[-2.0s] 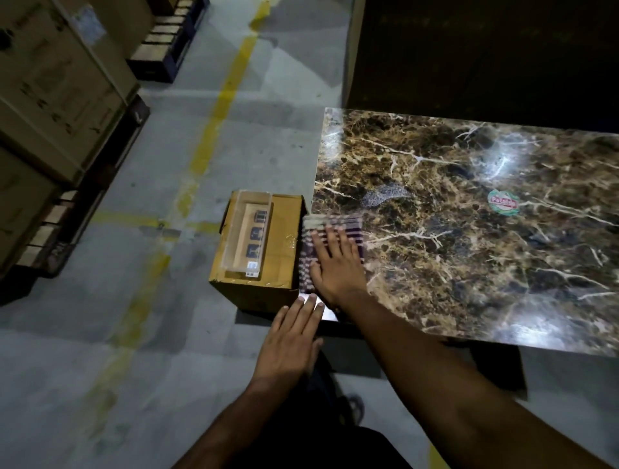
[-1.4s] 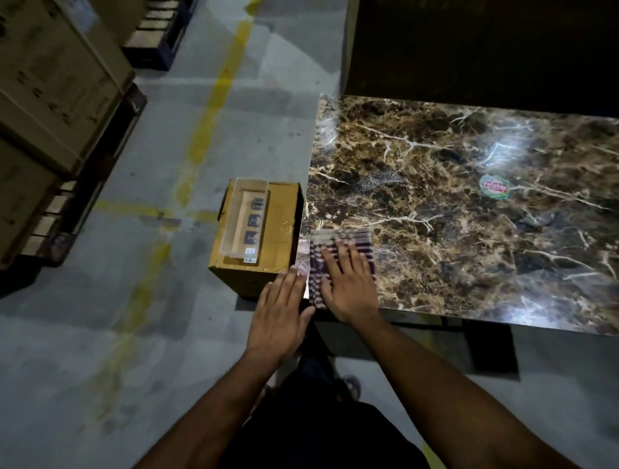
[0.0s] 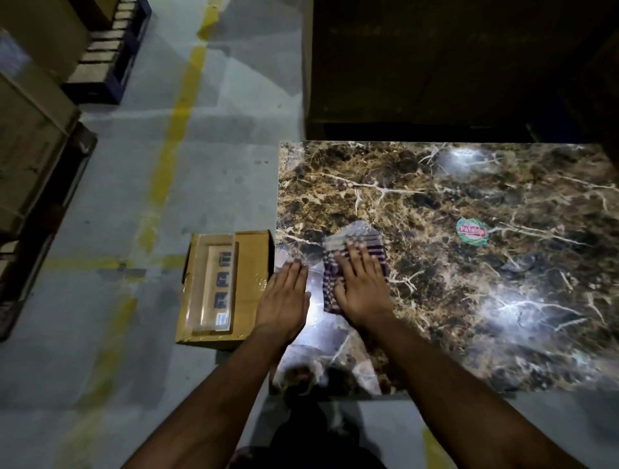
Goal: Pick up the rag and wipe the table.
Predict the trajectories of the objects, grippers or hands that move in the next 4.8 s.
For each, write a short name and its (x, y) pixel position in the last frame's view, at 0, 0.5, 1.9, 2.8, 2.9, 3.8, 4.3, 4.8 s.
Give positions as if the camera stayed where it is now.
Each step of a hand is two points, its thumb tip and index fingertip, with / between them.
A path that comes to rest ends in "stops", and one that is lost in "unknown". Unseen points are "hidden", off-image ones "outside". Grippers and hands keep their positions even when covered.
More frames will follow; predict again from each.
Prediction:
purple and white checkered rag: (355, 273) (338, 230) (367, 154) (373, 187) (389, 186) (397, 224) (382, 260) (395, 315)
left hand: (309, 288)/(302, 260) (313, 263)/(306, 241) (329, 188)/(325, 173) (343, 209)/(336, 191) (345, 214)/(339, 196) (346, 258)/(341, 239) (347, 282)/(342, 260) (347, 314)/(344, 298)
right hand: (339, 282)/(341, 251) (322, 239)/(326, 211) (350, 157)/(357, 136) (360, 195)/(361, 170) (375, 195)/(377, 170) (380, 229)/(388, 202) (363, 268)/(369, 236) (378, 327)/(380, 290)

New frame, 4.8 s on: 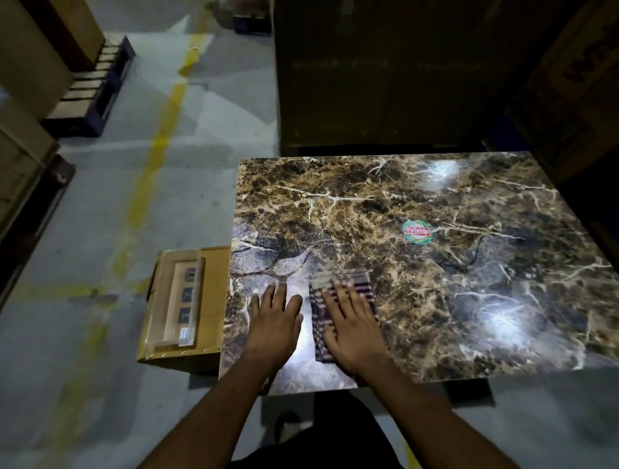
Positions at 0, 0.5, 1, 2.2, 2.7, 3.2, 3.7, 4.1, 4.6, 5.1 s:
purple and white checkered rag: (343, 313) (372, 334) (375, 323) (378, 234) (376, 187) (373, 176) (404, 176) (413, 189) (414, 233) (441, 263)
left hand: (298, 315)/(296, 300) (294, 337)/(310, 314) (320, 324)/(318, 309) (345, 240)/(336, 221) (348, 210)/(338, 198) (351, 198)/(345, 188) (375, 203)/(368, 190) (379, 218)/(373, 206) (381, 247)/(374, 229) (390, 275)/(385, 256)
right hand: (328, 326)/(329, 290) (352, 346)/(357, 307) (355, 330)/(364, 294) (365, 245)/(364, 217) (361, 192)/(366, 171) (361, 182)/(360, 162) (393, 180)/(393, 161) (400, 195)/(401, 174) (402, 241)/(399, 215) (429, 273)/(426, 242)

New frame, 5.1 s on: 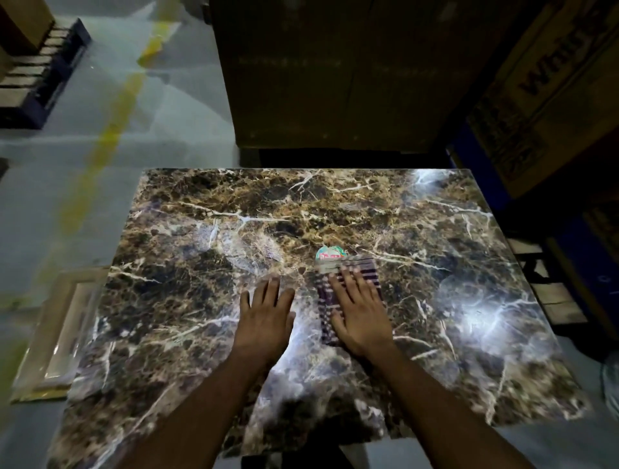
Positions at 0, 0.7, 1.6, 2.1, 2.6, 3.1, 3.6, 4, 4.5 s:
purple and white checkered rag: (349, 299) (357, 361) (383, 343) (377, 301) (381, 242) (370, 202) (378, 193) (403, 199) (408, 211)
left hand: (291, 312)/(290, 289) (291, 359)/(299, 328) (322, 356)/(322, 339) (332, 309)/(328, 297) (335, 263)/(331, 248) (341, 232)/(335, 222) (342, 218)/(337, 209) (356, 229)/(351, 218) (365, 252)/(363, 238)
right hand: (334, 310)/(336, 274) (340, 373)/(342, 331) (361, 353)/(372, 313) (361, 313)/(362, 277) (365, 249)/(369, 221) (355, 205)/(358, 184) (365, 199)/(365, 176) (390, 205)/(389, 182) (392, 216)/(397, 192)

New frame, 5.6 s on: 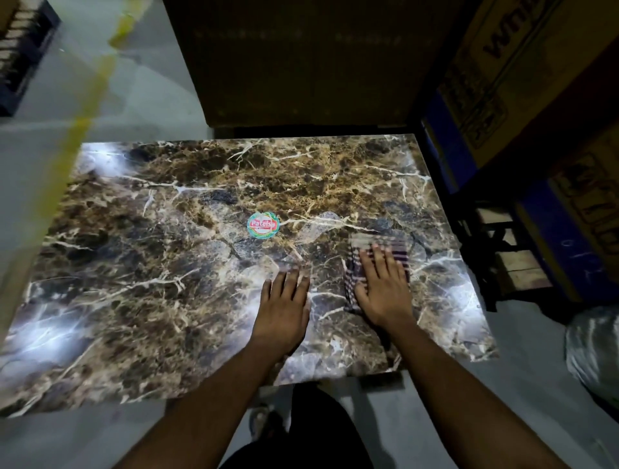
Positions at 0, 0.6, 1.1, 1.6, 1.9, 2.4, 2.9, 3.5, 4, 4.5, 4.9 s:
purple and white checkered rag: (377, 273) (374, 335) (398, 289) (377, 232) (382, 202) (365, 175) (385, 156) (385, 168) (411, 206) (421, 238) (435, 278)
left hand: (307, 306)/(302, 278) (315, 338)/(311, 308) (339, 300)/(337, 277) (343, 250)/(337, 231) (341, 227)/(335, 211) (341, 197)/(335, 183) (345, 188)/(340, 178) (359, 192)/(354, 177) (366, 218)/(356, 199) (371, 255)/(364, 231) (371, 288)/(365, 261)
right hand: (360, 282)/(368, 251) (356, 352)/(360, 310) (379, 299)/(388, 264) (358, 240)/(365, 211) (363, 207)/(370, 181) (351, 183)/(352, 160) (371, 161)/(373, 139) (372, 177)/(371, 155) (398, 215)/(397, 190) (405, 246)/(408, 218) (416, 286)/(422, 254)

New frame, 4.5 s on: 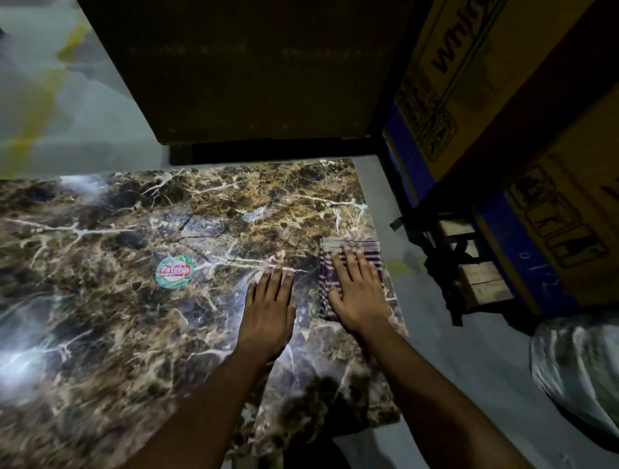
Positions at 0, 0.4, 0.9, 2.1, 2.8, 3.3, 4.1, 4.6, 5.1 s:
purple and white checkered rag: (351, 278) (363, 324) (382, 383) (350, 199) (248, 179) (67, 193) outside outside outside
left hand: (294, 301)/(288, 272) (293, 339)/(288, 308) (313, 358)/(307, 329) (312, 229)/(309, 210) (202, 222)/(199, 206) (39, 255)/(33, 236) outside outside outside
right hand: (333, 288)/(337, 255) (341, 335)/(350, 297) (363, 399)/(368, 351) (334, 204)/(342, 181) (229, 182)/(236, 163) (36, 201)/(55, 178) outside outside outside

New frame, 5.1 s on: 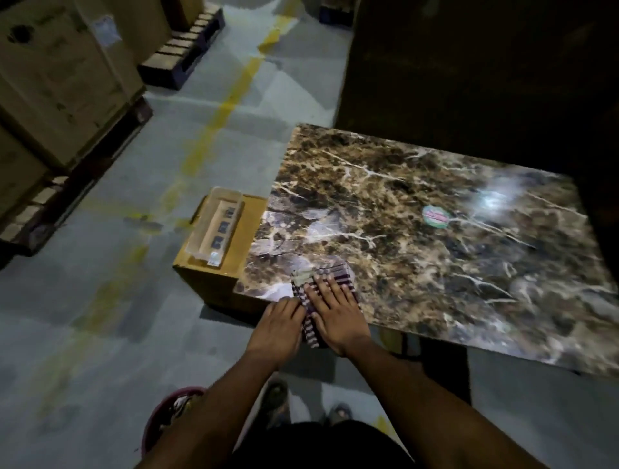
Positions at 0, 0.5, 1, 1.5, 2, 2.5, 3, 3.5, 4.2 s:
purple and white checkered rag: (326, 303) (498, 339) outside outside (585, 234) outside outside outside (543, 189)
left hand: (299, 328)/(304, 315) (460, 357)/(449, 339) outside/(616, 356) outside/(594, 304) (578, 264)/(578, 248) (600, 253)/(588, 253) outside (594, 224)/(586, 220) (505, 184)/(503, 169)
right hand: (314, 312)/(310, 285) (485, 337)/(485, 312) outside (609, 305)/(618, 285) (581, 231)/(586, 217) outside outside outside (589, 196)/(570, 182)

